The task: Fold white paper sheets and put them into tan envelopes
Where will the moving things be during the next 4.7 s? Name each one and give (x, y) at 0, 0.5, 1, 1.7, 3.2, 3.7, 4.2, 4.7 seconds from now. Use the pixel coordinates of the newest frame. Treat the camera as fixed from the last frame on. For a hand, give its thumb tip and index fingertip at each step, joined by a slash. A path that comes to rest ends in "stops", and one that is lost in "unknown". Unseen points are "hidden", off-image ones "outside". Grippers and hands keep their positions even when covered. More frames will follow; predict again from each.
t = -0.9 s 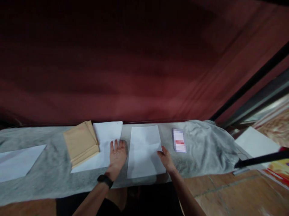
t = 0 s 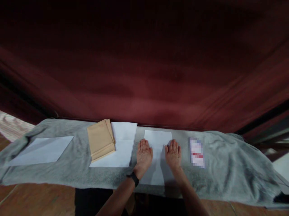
white paper sheet: (158, 155) (157, 155) (158, 154) (159, 157) (156, 156) (158, 156) (159, 158) (158, 165)
left hand: (150, 148)/(148, 140) (153, 143)/(151, 136) (153, 164)/(153, 153) (155, 178)/(157, 165) (153, 155)/(154, 146) (142, 182)/(152, 174) (138, 180)/(150, 174) (145, 182)/(146, 178)
right hand: (166, 146)/(169, 140) (163, 144)/(166, 137) (160, 164)/(161, 154) (163, 174)/(163, 162) (164, 148)/(164, 140) (169, 184)/(168, 170) (174, 192)/(169, 176) (179, 184)/(172, 174)

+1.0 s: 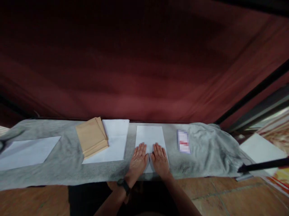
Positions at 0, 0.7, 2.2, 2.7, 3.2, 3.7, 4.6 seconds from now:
white paper sheet: (150, 147) (151, 149) (148, 149) (150, 148) (151, 149) (150, 155) (148, 148)
left hand: (146, 156)/(146, 146) (148, 167)/(149, 156) (145, 148)/(146, 140) (136, 173)/(145, 165) (132, 171)/(143, 165) (139, 169)/(139, 167) (135, 156)/(133, 148)
right hand: (152, 155)/(153, 146) (155, 163)/(155, 153) (156, 141)/(156, 134) (160, 171)/(159, 159) (165, 177)/(160, 164) (168, 169)/(163, 162) (164, 153)/(164, 147)

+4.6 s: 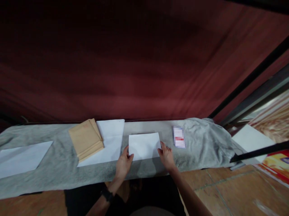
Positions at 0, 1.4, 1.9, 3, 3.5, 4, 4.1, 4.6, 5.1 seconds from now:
white paper sheet: (144, 146) (146, 147) (144, 147) (145, 147) (144, 135) (148, 145) (148, 146) (147, 147) (144, 146)
left hand: (131, 155)/(129, 147) (138, 148)/(136, 139) (139, 147)/(138, 139) unknown
right hand: (160, 150)/(160, 143) (153, 142)/(155, 136) (148, 145)/(150, 137) (138, 163)/(142, 149) (147, 143)/(145, 136) (156, 148)/(155, 151) (157, 154)/(155, 157) (145, 146)/(144, 140) (153, 145)/(155, 137)

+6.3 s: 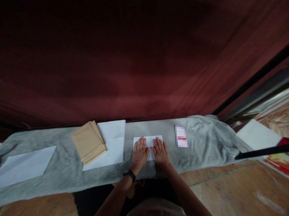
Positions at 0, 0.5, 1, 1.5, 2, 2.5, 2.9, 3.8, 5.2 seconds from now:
white paper sheet: (149, 148) (149, 148) (149, 147) (150, 147) (150, 147) (148, 148) (148, 148) (149, 148) (143, 138)
left hand: (147, 148)/(145, 139) (142, 149)/(143, 140) (142, 148)/(143, 140) (147, 148)/(150, 140) (148, 147)/(151, 139) (152, 166)/(157, 157) (152, 167)/(157, 158) (156, 151)/(157, 142) (142, 142)/(140, 137)
right hand: (155, 149)/(154, 140) (144, 146)/(144, 139) (146, 154)/(144, 146) (146, 171)/(144, 159) (151, 169)/(146, 160) (154, 144)/(152, 136) (155, 149)/(153, 140) (157, 163)/(157, 152) (161, 143)/(159, 139)

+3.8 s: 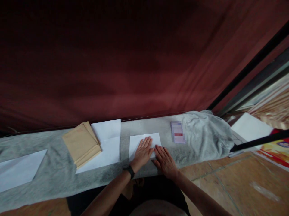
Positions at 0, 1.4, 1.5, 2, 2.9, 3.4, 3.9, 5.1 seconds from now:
white paper sheet: (145, 146) (139, 135) (139, 138) (147, 144) stops
left hand: (153, 148)/(153, 139) (137, 139)/(136, 135) (136, 141)/(135, 137) (135, 152)/(131, 146) (133, 151)/(135, 147) (132, 153)/(133, 148) (147, 154)/(150, 146) (140, 151)/(139, 143)
right hand: (155, 161)/(154, 150) (157, 139)/(156, 136) (156, 142)/(152, 142) (161, 145)/(160, 140) (149, 151)/(148, 142) (149, 152)/(150, 142) (151, 153)/(150, 144) (155, 150)/(156, 141)

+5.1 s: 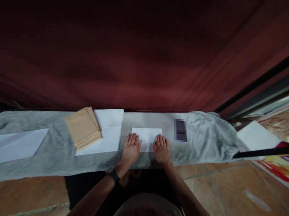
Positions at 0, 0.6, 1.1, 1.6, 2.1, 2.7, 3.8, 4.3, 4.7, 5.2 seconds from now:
left hand: (140, 144)/(140, 135) (139, 138)/(137, 130) (145, 138)/(146, 129) (137, 139)/(135, 130) (143, 148)/(145, 138) (143, 152)/(145, 142) (143, 164)/(147, 149) (133, 158)/(144, 149) stops
right hand: (154, 145)/(156, 136) (151, 139)/(156, 131) (150, 136)/(153, 129) (155, 138)/(159, 130) (147, 147)/(148, 138) (153, 132)/(152, 128) (159, 144)/(159, 145) (162, 148)/(156, 145) (149, 148)/(146, 142) (153, 138)/(150, 131)

